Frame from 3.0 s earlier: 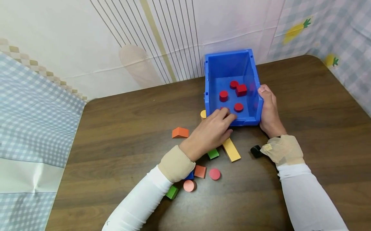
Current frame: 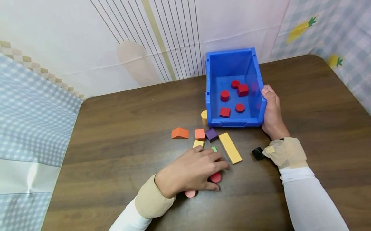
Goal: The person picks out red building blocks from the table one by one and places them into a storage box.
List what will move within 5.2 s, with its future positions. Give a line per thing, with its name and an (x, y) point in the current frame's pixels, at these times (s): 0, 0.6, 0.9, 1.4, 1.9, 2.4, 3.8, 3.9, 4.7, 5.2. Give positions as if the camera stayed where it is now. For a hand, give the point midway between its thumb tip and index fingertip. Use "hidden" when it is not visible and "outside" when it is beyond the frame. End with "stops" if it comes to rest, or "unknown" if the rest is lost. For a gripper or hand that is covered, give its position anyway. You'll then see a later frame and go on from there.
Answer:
red cylinder block: (216, 177) (217, 179) (217, 181) (217, 182) (218, 182) (218, 179) (221, 169) (220, 168) (219, 160) (220, 153)
left hand: (224, 178) (219, 181) (219, 182) (219, 179) (220, 179) (219, 178) (221, 173) (223, 171) (221, 161) (224, 153)

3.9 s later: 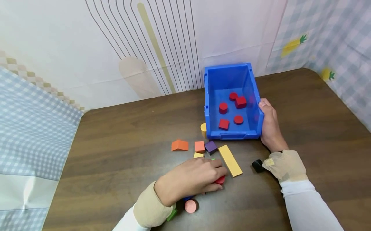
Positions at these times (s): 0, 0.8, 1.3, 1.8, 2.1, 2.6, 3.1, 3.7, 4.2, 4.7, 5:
red cylinder block: (220, 180) (218, 171) (220, 164) (224, 158) (224, 154) (227, 146) (230, 141) (233, 131) (232, 127) (233, 127) (235, 125)
left hand: (223, 182) (221, 173) (223, 164) (226, 158) (228, 152) (231, 147) (233, 141) (236, 132) (236, 128) stops

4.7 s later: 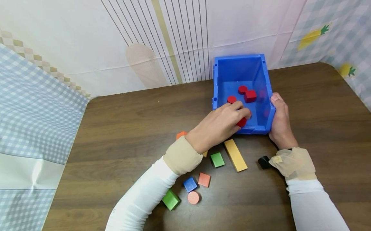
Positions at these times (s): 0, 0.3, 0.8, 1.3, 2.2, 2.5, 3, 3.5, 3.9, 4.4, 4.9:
red cylinder block: (242, 122) (244, 120) (249, 118) (250, 117) (253, 116) (254, 116) (253, 117) (253, 116) (253, 116) (253, 117) hidden
left hand: (245, 124) (247, 123) (252, 116) (254, 115) (258, 120) (260, 119) (258, 120) (256, 117) (256, 117) (257, 117) (260, 113)

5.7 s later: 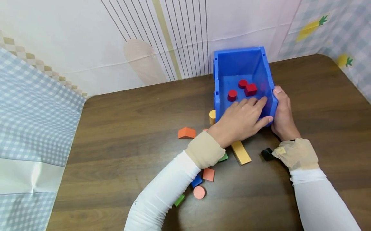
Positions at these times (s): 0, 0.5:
left hand: (270, 109) (266, 115)

